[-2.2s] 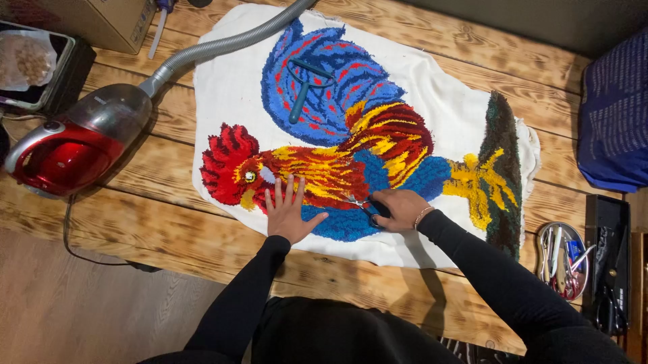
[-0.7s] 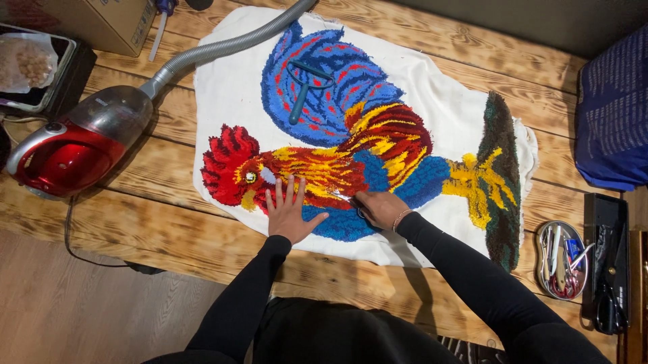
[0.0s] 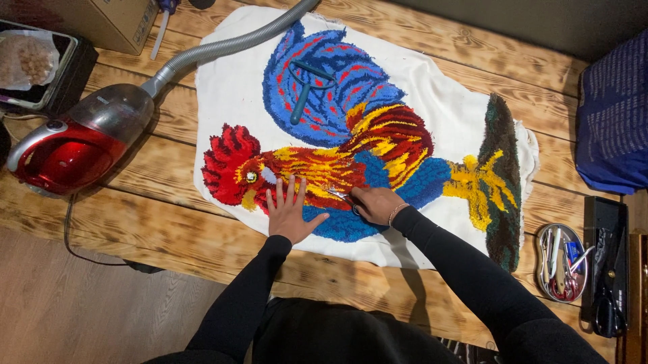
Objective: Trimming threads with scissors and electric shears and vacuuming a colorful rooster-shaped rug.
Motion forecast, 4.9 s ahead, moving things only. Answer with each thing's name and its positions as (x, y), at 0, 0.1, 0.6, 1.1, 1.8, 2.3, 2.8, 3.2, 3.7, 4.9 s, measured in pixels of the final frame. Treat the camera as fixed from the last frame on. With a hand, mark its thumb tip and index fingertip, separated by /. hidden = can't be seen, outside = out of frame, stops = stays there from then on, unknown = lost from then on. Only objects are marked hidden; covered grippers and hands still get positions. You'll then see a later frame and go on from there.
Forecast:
small black-handled scissors: (349, 200) (348, 200) (345, 198) (339, 196) (330, 197) (328, 195) (325, 188) (322, 185) (321, 181) (314, 184)
left hand: (327, 216)/(302, 178) (327, 216)/(302, 178) (327, 216)/(301, 178) (327, 216)/(301, 179) (303, 209)/(272, 167) stops
right hand: (357, 208)/(356, 195) (355, 210)/(354, 192) (353, 207)/(352, 190) (346, 206)/(346, 195) (336, 207)/(337, 190) (336, 205)/(336, 189) (334, 199)/(335, 185) (331, 195)/(332, 185) (333, 190)/(331, 182) (323, 193)/(322, 181)

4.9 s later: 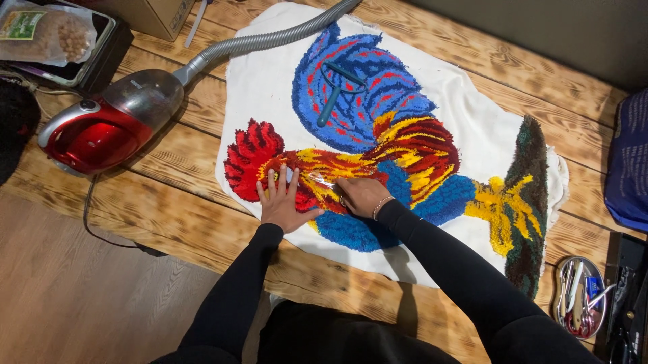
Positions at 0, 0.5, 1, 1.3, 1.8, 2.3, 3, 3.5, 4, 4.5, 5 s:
small black-handled scissors: (333, 188) (329, 183) (324, 177) (321, 177) (317, 185) (315, 184) (361, 210) (352, 213) (343, 209) (344, 209) (349, 209)
left hand: (323, 213)/(296, 168) (323, 212)/(296, 167) (324, 214)/(289, 167) (325, 214)/(288, 166) (292, 202)/(249, 165) (294, 202)/(255, 162) (293, 199)/(253, 161) (291, 197)/(265, 164) (312, 210)/(297, 178) stops
right hand: (341, 198)/(342, 186) (340, 195)/(339, 183) (334, 189)/(335, 177) (331, 188)/(332, 177) (328, 195)/(331, 185) (325, 194)/(328, 184) (373, 225)/(373, 202) (360, 224)/(363, 208) (351, 217)/(351, 206) stops

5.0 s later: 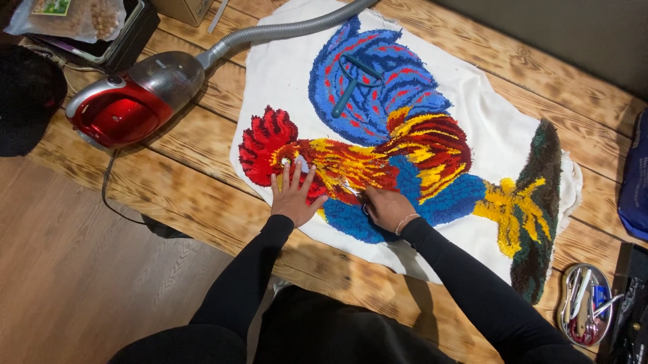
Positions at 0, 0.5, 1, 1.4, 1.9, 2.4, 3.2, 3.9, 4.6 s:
small black-handled scissors: (361, 198) (377, 218) (375, 216) (371, 213) (371, 213) (372, 216) (379, 206) stops
left hand: (326, 198)/(313, 166) (327, 198)/(313, 164) (332, 223)/(311, 165) (332, 222)/(311, 165) (333, 223)/(311, 164) (331, 221)/(311, 165) (327, 178)/(320, 181) (326, 149)/(341, 156) (341, 175)/(345, 178)
right hand: (366, 206)/(368, 196) (384, 232)/(386, 210) (382, 226)/(383, 211) (376, 219)/(377, 209) (378, 221)/(376, 208) (378, 229)/(382, 216) (380, 223)/(392, 210) (344, 192)/(349, 176) (379, 209)/(382, 203)

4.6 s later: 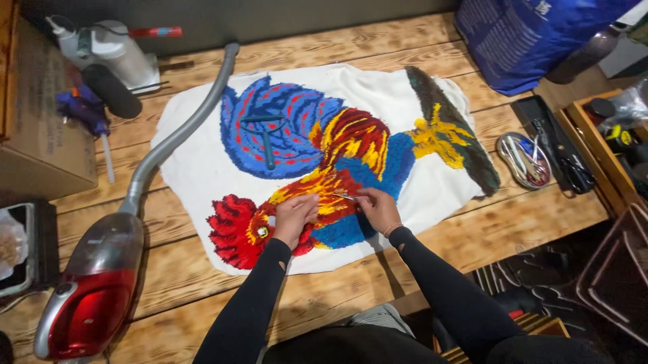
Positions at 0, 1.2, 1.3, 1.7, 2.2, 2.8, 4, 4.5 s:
rooster rug on white backing cloth: (329, 165) (322, 172) (321, 171) (329, 166) (338, 161) (355, 154) (356, 150) (358, 143)
left hand: (315, 198)/(317, 198) (388, 203)/(384, 202) (411, 205)/(402, 201) (437, 224)/(435, 214) (435, 223)/(435, 221) (491, 181)/(486, 167) (495, 170)/(477, 141) (483, 152)/(462, 119)
right hand: (361, 198)/(358, 194) (488, 163)/(491, 157) (481, 168)/(483, 166) (481, 171)/(482, 176) (501, 164)/(506, 160) (509, 171)/(506, 172) (505, 178)/(509, 175) (497, 125)/(501, 116)

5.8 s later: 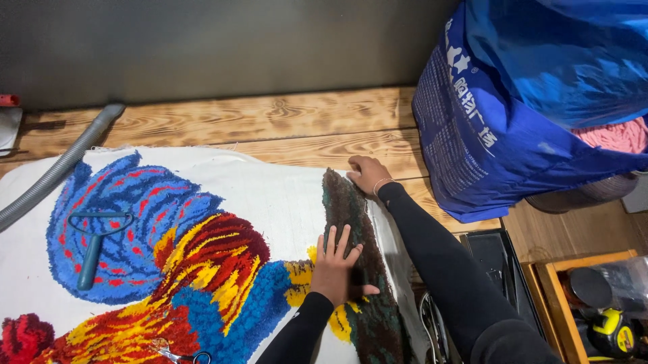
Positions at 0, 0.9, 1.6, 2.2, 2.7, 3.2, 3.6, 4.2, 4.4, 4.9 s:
black box holding large tailor shears: (499, 288) (499, 288) (499, 288) (499, 288) (499, 288) (495, 297) (494, 295) (496, 309) (497, 311) (503, 315)
left hand: (380, 293)/(358, 243) (372, 285)/(361, 231) (376, 287)/(368, 240) (374, 288)/(372, 249) (379, 293)/(373, 247) (378, 292)/(372, 246) (377, 292)/(371, 246) stops
right hand: (349, 174)/(352, 162) (370, 281)/(378, 248) (361, 353)/(380, 318) (360, 362)/(374, 326) (362, 360)/(372, 326) (494, 336)/(550, 333) (483, 352)/(550, 331) outside/(549, 344) outside/(547, 349) outside/(558, 353)

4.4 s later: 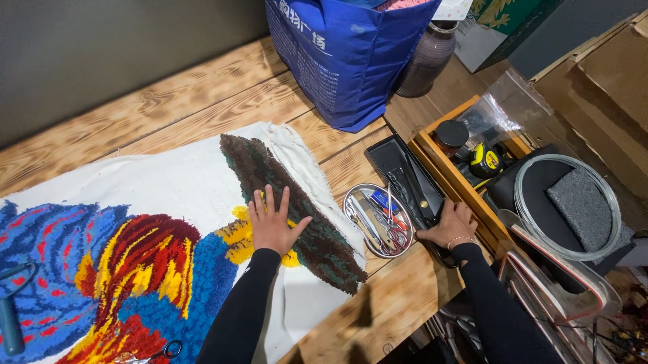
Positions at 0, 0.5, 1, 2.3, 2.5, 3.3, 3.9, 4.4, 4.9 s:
rooster rug on white backing cloth: (126, 298) (126, 298) (126, 298) (126, 298) (126, 298) (126, 298) (122, 310) (127, 327) (128, 323)
black box holding large tailor shears: (411, 195) (415, 196) (414, 179) (291, 211) stops
kidney-shaped metal tray of tools: (378, 220) (378, 220) (378, 220) (370, 219) (378, 220) (404, 205) stops
left hand: (308, 218)/(285, 187) (307, 218)/(285, 187) (295, 217)/(285, 188) (267, 203)/(243, 185) (274, 206)/(246, 191) (268, 221)/(249, 206) (335, 330)/(325, 314) (336, 319)/(332, 312) (351, 291)/(348, 282)
right hand: (417, 238)/(448, 202) (422, 237)/(453, 200) (416, 228)/(453, 190) (374, 206)/(388, 190) (406, 211)/(409, 205) (350, 234)/(359, 237) (357, 261)/(358, 268) (369, 294)/(357, 282) (364, 293)/(358, 292)

